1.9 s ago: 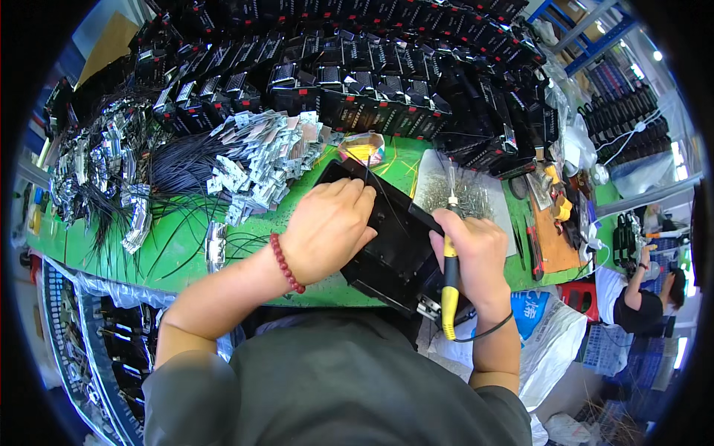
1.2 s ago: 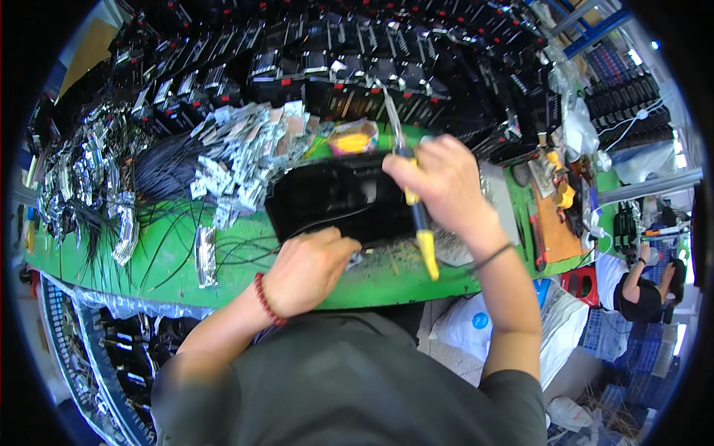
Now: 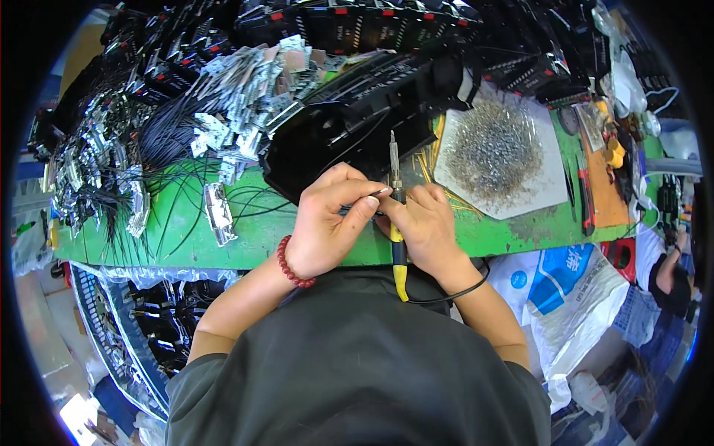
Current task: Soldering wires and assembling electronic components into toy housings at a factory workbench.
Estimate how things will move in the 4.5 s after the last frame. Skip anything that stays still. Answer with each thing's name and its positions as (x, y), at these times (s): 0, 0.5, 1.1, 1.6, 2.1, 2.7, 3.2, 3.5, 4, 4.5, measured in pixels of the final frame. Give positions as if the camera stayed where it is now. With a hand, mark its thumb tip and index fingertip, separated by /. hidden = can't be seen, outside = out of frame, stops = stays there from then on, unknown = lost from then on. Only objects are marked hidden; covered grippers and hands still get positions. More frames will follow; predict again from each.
yellow and black soldering iron: (397, 226) (435, 230) (460, 228) (463, 231) (463, 234) (467, 219) (454, 219) (466, 225) (440, 223) (448, 228)
small white circuit board: (383, 198) (412, 210) stops
left hand: (373, 200)/(383, 189) (396, 213)/(394, 206) (399, 212)/(395, 208) (398, 207)/(394, 203) stops
right hand: (391, 215)/(383, 202) (413, 221)/(418, 200) (428, 210)/(445, 192) (430, 210)/(443, 197) (434, 209)/(444, 195) (432, 199)/(447, 183) (415, 207)/(435, 182) (430, 207)/(448, 191) (421, 219)/(418, 198) (427, 218)/(429, 195)

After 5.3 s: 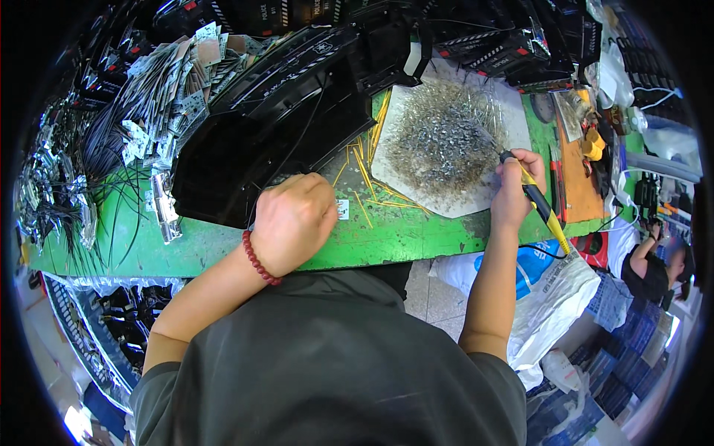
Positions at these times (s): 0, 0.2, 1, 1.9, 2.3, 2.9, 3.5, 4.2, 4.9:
yellow and black soldering iron: (527, 184) (528, 184) (434, 246) (430, 247) (430, 248) (425, 250) (428, 255) (420, 257) (427, 249)
right hand: (507, 156)/(513, 152) (509, 157)/(512, 153) (407, 237)/(418, 223) (400, 239)/(412, 227) (401, 239)/(413, 226) (391, 242)/(406, 227) (401, 241)/(412, 229) (390, 247)/(402, 235) (402, 238)/(415, 224)

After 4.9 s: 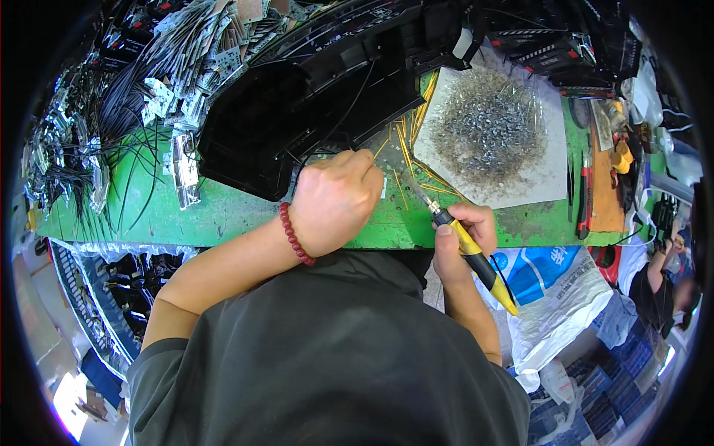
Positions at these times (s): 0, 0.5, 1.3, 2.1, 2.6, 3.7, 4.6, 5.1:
yellow and black soldering iron: (462, 239) (422, 219) (419, 217) (463, 222) (445, 228) (445, 222) (557, 196) (541, 223)
left hand: (368, 182)/(362, 190) (372, 189)/(369, 182) (355, 181)/(358, 162) (353, 213)/(381, 201) (376, 212)/(375, 204) (378, 209)/(373, 203) (363, 193)/(362, 192) (366, 193)/(363, 191)
right hand: (438, 224)/(452, 211) (387, 196)/(402, 181) (393, 196)/(398, 188) (429, 195)/(442, 184) (398, 211)/(425, 191) (397, 206)/(431, 179) (546, 164)/(551, 162) (531, 200)/(532, 193)

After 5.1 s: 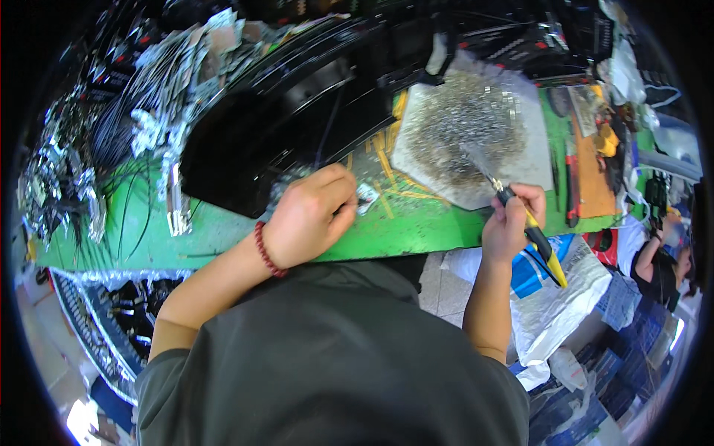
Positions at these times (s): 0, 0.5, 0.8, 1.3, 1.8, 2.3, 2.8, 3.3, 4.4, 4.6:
yellow and black soldering iron: (524, 216) (453, 254) (449, 257) (445, 256) (449, 255) (447, 256) (453, 256) (437, 252) (394, 241) (491, 235)
black toy car housing: (301, 111) (301, 111) (301, 111) (301, 111) (301, 111) (301, 111) (301, 111) (301, 111) (304, 99) (340, 144)
small white circuit board: (366, 197) (366, 197) (366, 197) (366, 197) (366, 197) (366, 197) (366, 197) (366, 197) (330, 216) (416, 195)
left hand: (349, 206)/(346, 205) (353, 207)/(350, 203) (354, 206)/(353, 200) (354, 205)/(353, 199) (353, 205)/(352, 200) (355, 205)/(353, 200) (356, 207)/(353, 200) (355, 206)/(353, 202) (268, 227)/(287, 195) (242, 235)/(263, 216)
right hand: (512, 196)/(513, 189) (433, 244)/(438, 232) (427, 246)/(434, 236) (420, 246)/(429, 235) (427, 245)/(434, 235) (422, 246)/(430, 235) (429, 251)/(437, 236) (404, 235)/(412, 211) (348, 208)/(375, 187) (435, 194)/(486, 163)

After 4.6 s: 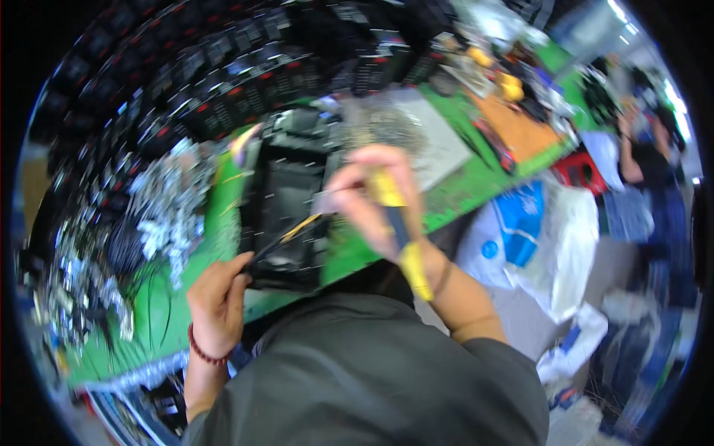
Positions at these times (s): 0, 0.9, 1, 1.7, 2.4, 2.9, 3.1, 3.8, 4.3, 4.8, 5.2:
yellow and black soldering iron: (389, 203) (364, 267) (421, 247) (355, 250) (290, 252) (288, 257) (256, 265) (236, 353) (242, 349) (237, 348) (250, 296)
black toy car housing: (284, 201) (302, 189) (311, 192) (201, 429) (219, 432) outside outside outside outside outside outside
left hand: (237, 277)/(245, 257) (274, 204)/(258, 209) (269, 209)/(265, 207) (204, 445)/(202, 445) (230, 431)/(249, 419) outside/(235, 442) outside outside outside outside outside
right hand: (338, 196)/(352, 160) (340, 257)/(325, 251) (368, 241)/(360, 218) (239, 281)/(227, 262) (270, 255)/(260, 242) (273, 267)/(260, 243) (249, 281)/(236, 256) (214, 353)/(198, 332) (218, 347)/(202, 328) (218, 344)/(202, 331) (222, 299)/(206, 277)

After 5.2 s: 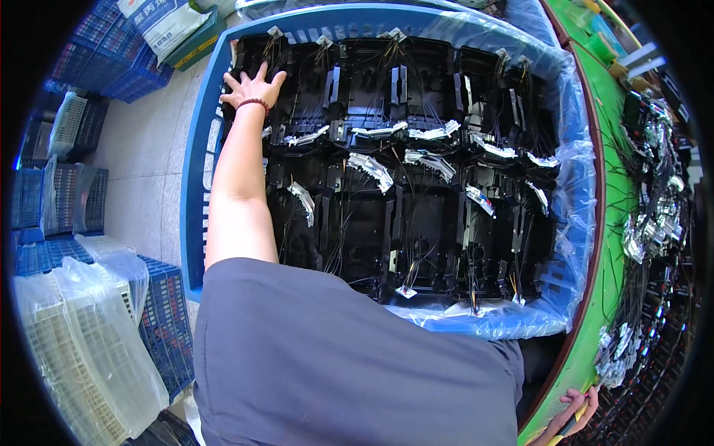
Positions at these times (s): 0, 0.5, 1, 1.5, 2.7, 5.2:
yellow and black soldering iron: (573, 419) (570, 431) outside outside outside outside
black toy car housing: (259, 80) (279, 85) (442, 214) (442, 214) hidden hidden
small white circuit board: hidden hidden hidden hidden (570, 404) (555, 392)
left hand: (279, 78)/(258, 68) (283, 83)/(262, 78) (270, 69)/(253, 61) (603, 264)/(608, 264) (588, 395)/(588, 405) outside/(539, 444)
right hand: (584, 394)/(594, 385) (580, 411)/(589, 403) (561, 433)/(569, 431) (550, 431)/(556, 430) (545, 442)/(549, 442) outside

